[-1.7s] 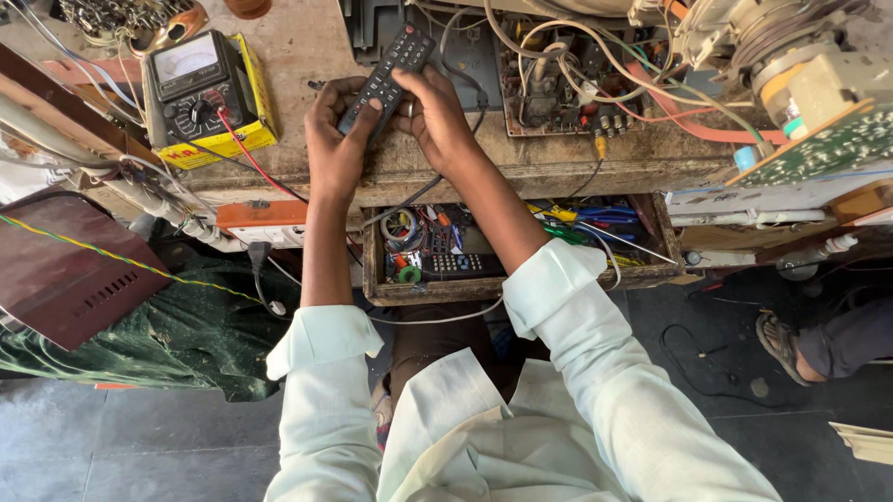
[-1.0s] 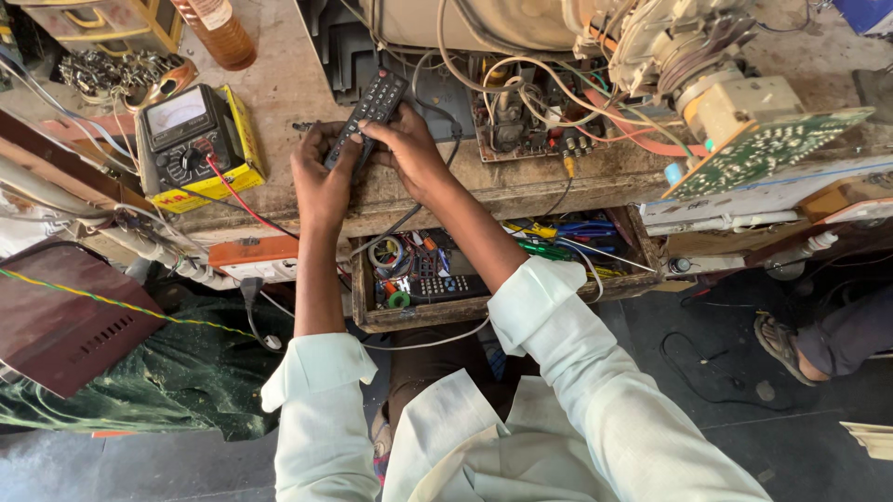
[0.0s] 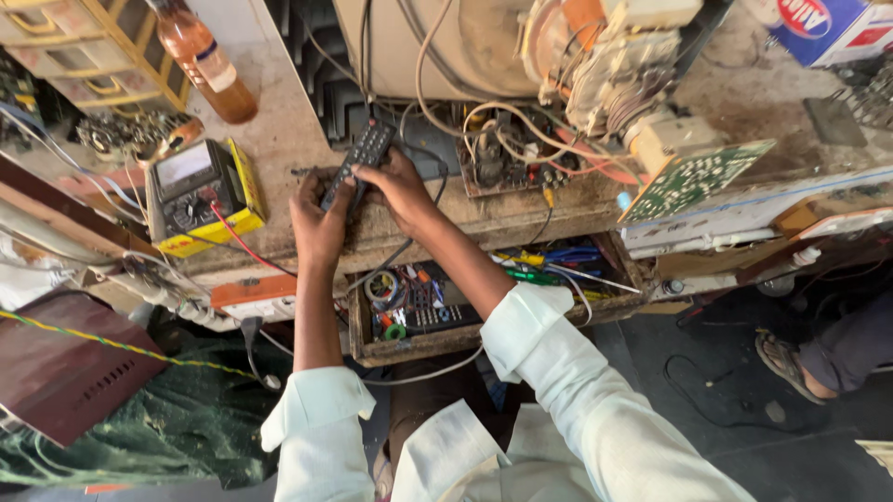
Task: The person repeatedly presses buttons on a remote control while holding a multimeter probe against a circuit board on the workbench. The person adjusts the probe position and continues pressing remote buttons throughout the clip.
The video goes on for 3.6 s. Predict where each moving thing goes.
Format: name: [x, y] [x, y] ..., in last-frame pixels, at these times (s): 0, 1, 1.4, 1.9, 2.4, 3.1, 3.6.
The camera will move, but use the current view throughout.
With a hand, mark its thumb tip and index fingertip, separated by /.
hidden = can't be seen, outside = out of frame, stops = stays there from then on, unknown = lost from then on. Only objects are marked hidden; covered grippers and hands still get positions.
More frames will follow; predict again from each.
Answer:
black remote control: [357, 165] [358, 164] [358, 163] [357, 164] [360, 165] [354, 165] [330, 157]
left hand: [347, 183]/[346, 176] [349, 183]/[345, 175] [349, 183]/[346, 176] [351, 187]/[346, 176] [376, 198]/[348, 176] [359, 191]/[339, 173] [340, 186]/[310, 180]

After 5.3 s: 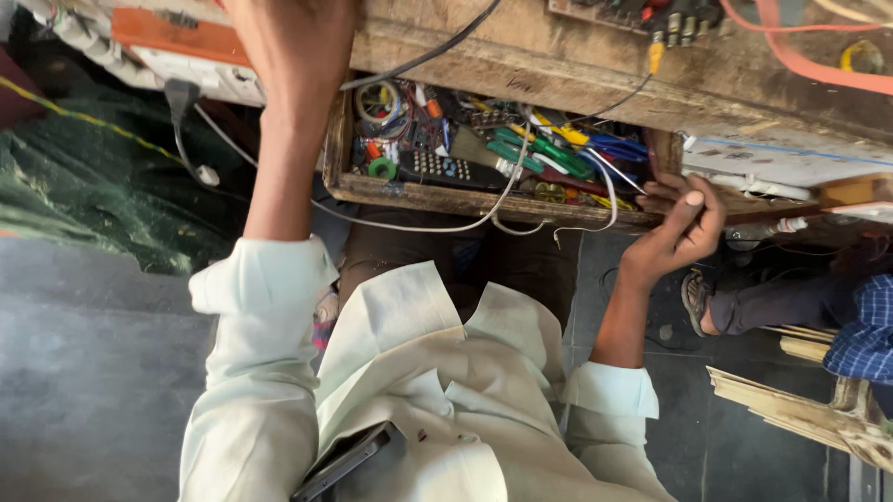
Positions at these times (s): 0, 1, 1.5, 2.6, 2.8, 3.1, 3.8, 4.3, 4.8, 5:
left hand: outside [165, 88]/[167, 84] [168, 93]/[168, 81] [169, 97]/[168, 79] stops
right hand: [699, 196]/[695, 176] [640, 186]/[637, 171] stops

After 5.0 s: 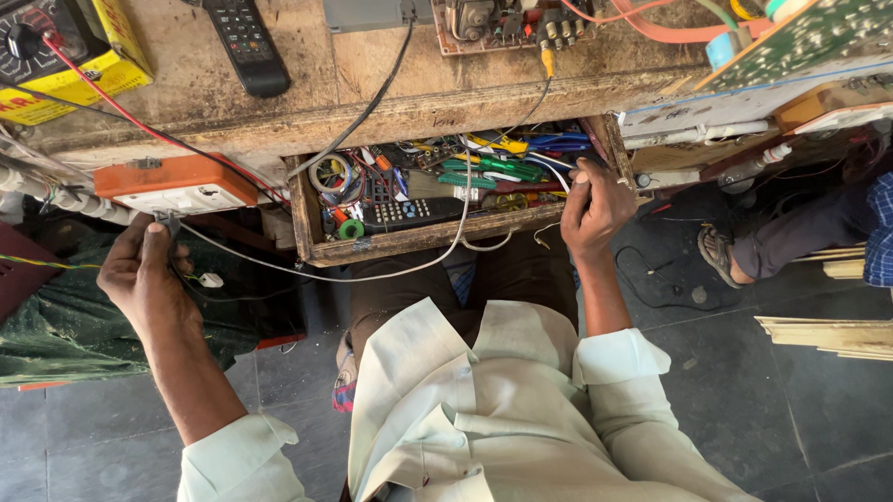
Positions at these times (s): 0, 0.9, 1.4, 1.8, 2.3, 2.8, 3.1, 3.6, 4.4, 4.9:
right hand: [586, 169]/[580, 159] [586, 170]/[580, 158] [586, 170]/[581, 156] [587, 169]/[581, 156] [587, 171]/[581, 157] [587, 171]/[582, 157] [586, 171]/[581, 157] [435, 167]/[426, 148] [306, 189]/[301, 166] [312, 188]/[305, 168]

